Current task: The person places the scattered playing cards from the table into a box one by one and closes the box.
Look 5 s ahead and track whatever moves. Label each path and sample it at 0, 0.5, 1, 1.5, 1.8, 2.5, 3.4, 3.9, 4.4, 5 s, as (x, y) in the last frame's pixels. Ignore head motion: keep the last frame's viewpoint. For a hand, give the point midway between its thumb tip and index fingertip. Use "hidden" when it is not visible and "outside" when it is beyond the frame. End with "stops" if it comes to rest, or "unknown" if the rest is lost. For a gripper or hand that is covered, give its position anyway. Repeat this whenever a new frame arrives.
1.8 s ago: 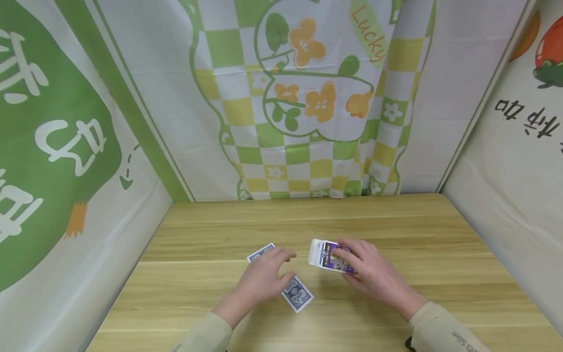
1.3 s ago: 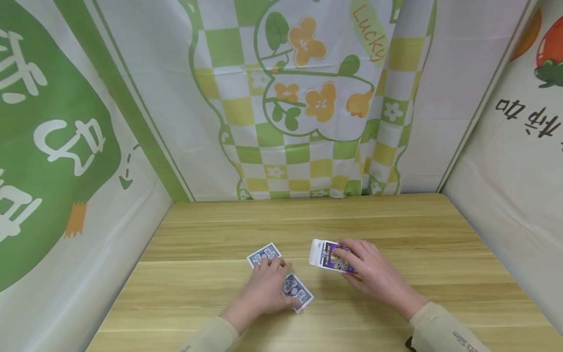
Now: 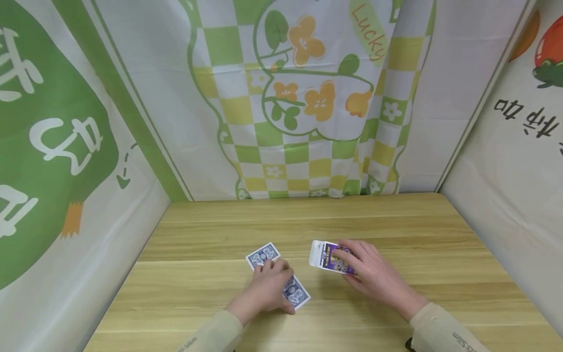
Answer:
blue-backed playing card: (294, 290) (291, 291) (292, 286) (288, 284) (287, 283) (288, 265) (294, 248) (299, 250) (303, 255) (301, 257)
left hand: (286, 289) (283, 289) (283, 279) (276, 268) (273, 266) (268, 253) (272, 241) (277, 244) stops

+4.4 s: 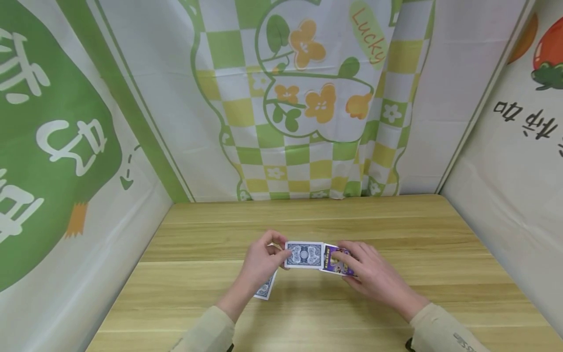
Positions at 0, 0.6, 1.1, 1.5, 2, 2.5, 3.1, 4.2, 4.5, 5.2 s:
blue-backed playing card: (304, 255) (302, 257) (303, 256) (301, 255) (304, 259) (310, 261) (312, 261) (314, 260) (314, 261) hidden
left hand: (282, 247) (282, 246) (283, 243) (282, 242) (285, 246) (292, 250) (294, 250) (301, 257) (304, 260) (278, 251)

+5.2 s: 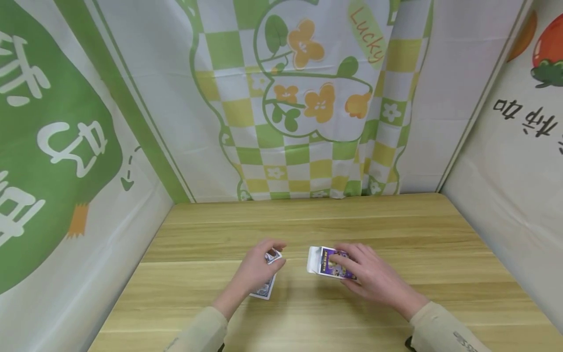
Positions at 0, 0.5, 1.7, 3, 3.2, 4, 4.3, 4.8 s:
blue-backed playing card: (264, 286) (263, 282) (265, 281) (262, 277) (261, 277) (257, 276) (266, 272) (279, 257)
left hand: (278, 250) (264, 269) (260, 279) (261, 268) (261, 265) (255, 263) (257, 257) (261, 249)

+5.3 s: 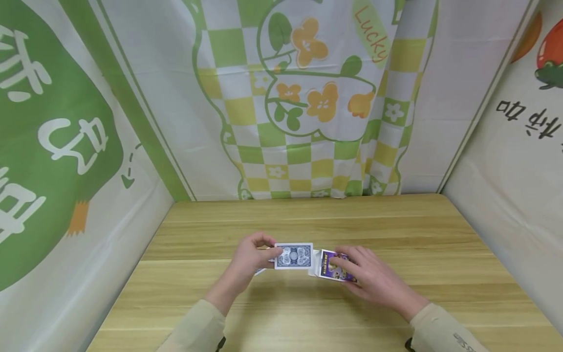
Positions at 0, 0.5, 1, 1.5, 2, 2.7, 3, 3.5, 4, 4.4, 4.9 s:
blue-backed playing card: (294, 256) (300, 261) (301, 262) (299, 263) (300, 264) (308, 265) (312, 262) hidden hidden hidden hidden
blue-backed playing card: (259, 272) (259, 272) (259, 272) (259, 272) (259, 272) (259, 272) (259, 272) (259, 272) (259, 272) (268, 258) (265, 258)
left hand: (273, 249) (280, 253) (282, 254) (280, 254) (281, 254) (289, 252) (293, 251) (300, 255) (273, 245) (257, 253) (252, 258)

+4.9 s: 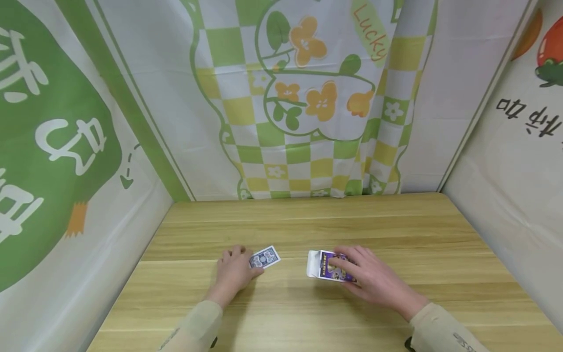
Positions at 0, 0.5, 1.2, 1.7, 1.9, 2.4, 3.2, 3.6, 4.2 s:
blue-backed playing card: (263, 259) (261, 260) (257, 264) (258, 270) (258, 268) (259, 263) (270, 250) (279, 252) (291, 259)
left hand: (251, 258) (250, 260) (247, 260) (246, 269) (247, 267) (248, 256) (252, 245) (261, 243) (273, 249)

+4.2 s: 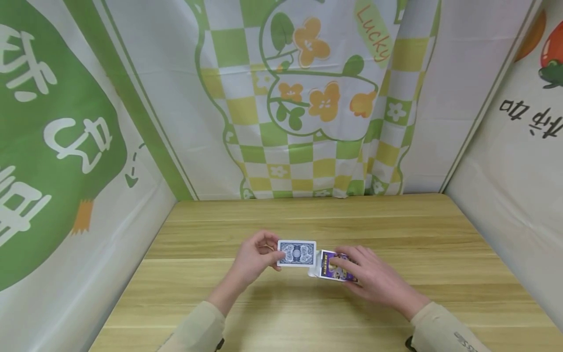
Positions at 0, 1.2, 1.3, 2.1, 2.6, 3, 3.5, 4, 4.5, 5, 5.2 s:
purple playing card box: (336, 266) (337, 266) (337, 266) (336, 265) (336, 264) (335, 263) (335, 262) (333, 261) (334, 255) (334, 243) (332, 240)
blue-backed playing card: (296, 253) (305, 261) (308, 262) (314, 260) (315, 260) (315, 259) (316, 258) (317, 257) hidden hidden hidden
left hand: (276, 248) (286, 254) (287, 253) (295, 251) (297, 258) (298, 257) (300, 256) (303, 258) (302, 249) (307, 248) (309, 244)
right hand: (328, 270) (326, 269) (326, 269) (324, 268) (324, 267) (324, 267) (325, 265) (324, 264) (324, 260) (324, 247) (324, 244)

